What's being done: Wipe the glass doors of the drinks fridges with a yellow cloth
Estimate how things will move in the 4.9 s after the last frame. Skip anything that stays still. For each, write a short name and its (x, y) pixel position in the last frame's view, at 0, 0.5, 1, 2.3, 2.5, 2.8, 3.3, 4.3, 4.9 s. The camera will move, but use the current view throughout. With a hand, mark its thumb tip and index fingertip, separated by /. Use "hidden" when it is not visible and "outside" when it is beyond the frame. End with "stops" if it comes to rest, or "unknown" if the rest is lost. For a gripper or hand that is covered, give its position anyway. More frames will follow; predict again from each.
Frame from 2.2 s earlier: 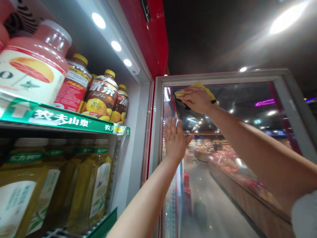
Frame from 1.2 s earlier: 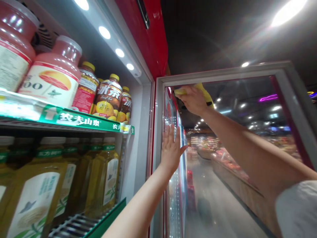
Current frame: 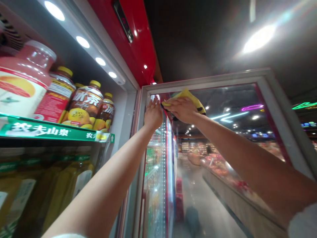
yellow cloth with black trim: (186, 102) (211, 103) (230, 97) (253, 91) (255, 116) (249, 115) (251, 116) (223, 127) (215, 133)
glass fridge door with grey frame: (212, 169) (212, 168) (205, 166) (202, 158) (199, 158) (198, 160) (197, 162) (206, 172) (203, 177)
left hand: (161, 110)/(159, 100) (183, 109)/(182, 97) (192, 109)/(190, 97) (219, 115)/(217, 101) (223, 120)/(222, 106) (227, 123)/(227, 109) (229, 127)/(229, 114) (197, 135)/(195, 122) (182, 138)/(182, 125)
right hand: (174, 108)/(167, 106) (197, 111)/(188, 106) (212, 101)/(205, 96) (241, 94)/(236, 86) (243, 108)/(243, 99) (250, 102)/(244, 98) (243, 117)/(244, 105) (217, 134)/(209, 125) (208, 136)/(199, 129)

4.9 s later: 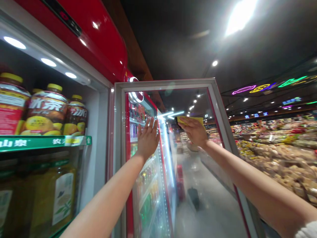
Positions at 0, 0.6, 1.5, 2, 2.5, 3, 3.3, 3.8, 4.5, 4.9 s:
yellow cloth with black trim: (190, 123) (187, 118) (159, 126) (144, 121) (151, 120) (162, 121) (172, 126) (186, 129) (201, 137) (210, 139)
glass fridge door with grey frame: (178, 165) (177, 168) (178, 170) (181, 167) (187, 169) (190, 169) (186, 170) (178, 169) (176, 164) (175, 160)
left hand: (158, 133)/(158, 120) (148, 138)/(148, 125) (137, 145)/(136, 131) (130, 149)/(122, 133) (123, 151)/(122, 135) (131, 146)/(131, 131) (138, 144)/(138, 129) (149, 145)/(147, 129) (174, 141)/(176, 127) (181, 140)/(184, 126)
right hand: (184, 127)/(176, 121) (176, 121)/(172, 114) (150, 131)/(141, 127) (136, 132)/(126, 132) (143, 134)/(134, 135) (155, 136)/(144, 137) (166, 139)/(155, 137) (177, 136)/(169, 129) (194, 141)/(185, 131) (201, 141)/(195, 130)

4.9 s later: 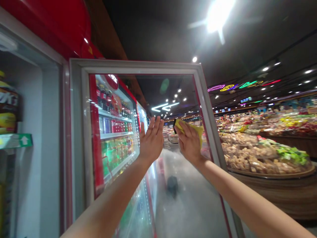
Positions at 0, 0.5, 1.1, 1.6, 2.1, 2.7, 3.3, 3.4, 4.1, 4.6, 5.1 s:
yellow cloth with black trim: (189, 132) (202, 126) (201, 122) (202, 135) (204, 142) (202, 149) (193, 145) (180, 152) (161, 152) (142, 151) (122, 161)
glass fridge door with grey frame: (155, 156) (153, 153) (149, 151) (149, 150) (164, 140) (166, 139) (155, 168) (157, 170) (159, 174) (164, 170) (165, 172)
left hand: (162, 135)/(165, 119) (172, 134)/(175, 119) (177, 137)/(180, 123) (178, 147)/(182, 132) (180, 148)/(182, 134) (177, 156)/(178, 141) (149, 169)/(147, 153) (145, 170)/(143, 154) (119, 182)/(116, 164) (105, 195)/(103, 174) (78, 205)/(75, 182)
right hand: (182, 134)/(175, 124) (194, 129)/(188, 118) (196, 130)/(188, 119) (200, 145)/(191, 133) (199, 151)/(191, 139) (199, 156)/(190, 147) (185, 150)/(179, 141) (176, 157)/(168, 150) (150, 158)/(142, 150) (130, 159)/(121, 152) (108, 174)/(95, 171)

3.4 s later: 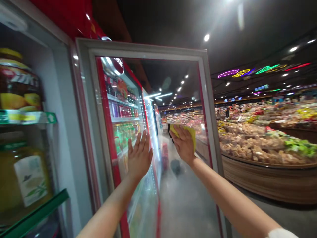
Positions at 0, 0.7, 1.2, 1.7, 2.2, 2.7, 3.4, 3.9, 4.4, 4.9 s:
yellow cloth with black trim: (183, 136) (165, 134) (148, 132) (130, 140) (135, 141) (146, 148) (167, 156) (183, 146) (193, 136) (207, 138)
glass fridge door with grey frame: (161, 149) (163, 152) (167, 149) (169, 150) (172, 151) (171, 151) (169, 153) (166, 151) (163, 142) (157, 138)
left hand: (150, 149)/(149, 134) (129, 156)/(126, 141) (118, 165)/(115, 149) (98, 170)/(94, 153) (99, 170)/(98, 151) (109, 167)/(107, 150) (139, 167)/(139, 151) (155, 161)/(158, 146) (165, 159)/(165, 146) (175, 159)/(178, 146)
right hand: (178, 140)/(171, 133) (155, 139)/(148, 132) (137, 138)/(129, 132) (119, 150)/(108, 146) (125, 153)/(111, 151) (137, 162)/(123, 159) (161, 160)/(151, 155) (177, 152)/(170, 142) (184, 143)/(180, 134) (198, 144)/(195, 135)

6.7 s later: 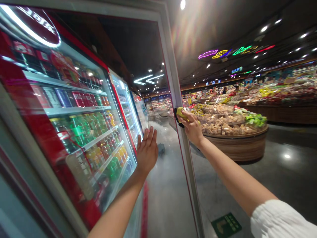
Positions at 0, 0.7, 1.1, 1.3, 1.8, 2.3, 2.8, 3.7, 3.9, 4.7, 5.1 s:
yellow cloth with black trim: (186, 118) (182, 137) (179, 149) (161, 153) (149, 167) (141, 172) (128, 168) (126, 172) (111, 192) (98, 205) (100, 200)
glass fridge door with grey frame: (116, 129) (120, 132) (117, 133) (121, 132) (126, 141) (129, 145) (125, 146) (140, 145) (139, 144) (136, 147) (132, 146)
left hand: (155, 144)/(156, 130) (148, 156)/(153, 142) (134, 161)/(135, 146) (121, 168)/(121, 152) (110, 180)/(111, 164) (99, 189)/(99, 172) (118, 188)/(111, 175) (135, 181)/(136, 169) (124, 191)/(122, 177) (108, 211)/(104, 192) (111, 208)/(106, 191)
right hand: (185, 123)/(175, 117) (177, 144)/(171, 135) (174, 157)/(168, 145) (155, 163)/(152, 151) (145, 173)/(138, 166) (137, 177)/(124, 175) (127, 171)/(126, 153) (161, 164)/(150, 155) (159, 164)/(150, 153) (147, 174)/(133, 165) (146, 175)/(131, 169)

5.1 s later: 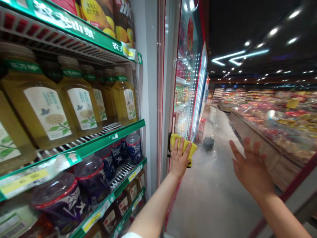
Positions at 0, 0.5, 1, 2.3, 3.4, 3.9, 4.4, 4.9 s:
yellow cloth with black trim: (182, 148) (171, 138) (172, 95) (171, 105) (175, 151) (178, 159) (188, 160) (214, 163)
glass fridge door with grey frame: (235, 122) (242, 116) (242, 108) (246, 110) (232, 115) (230, 115) (229, 122) (236, 126)
left hand: (185, 158)/(190, 145) (171, 145)/(179, 135) (174, 101)/(179, 83) (175, 110)/(178, 94) (176, 160)/(178, 147) (180, 165)/(186, 152) (190, 167)/(194, 153) (213, 172)/(220, 159)
right hand: (233, 157)/(233, 144) (231, 157)/(232, 144) (234, 159)/(224, 145) (200, 124)/(194, 108) (233, 183)/(226, 169) (243, 172)/(225, 162) (246, 172)/(229, 163) (260, 178)/(242, 170)

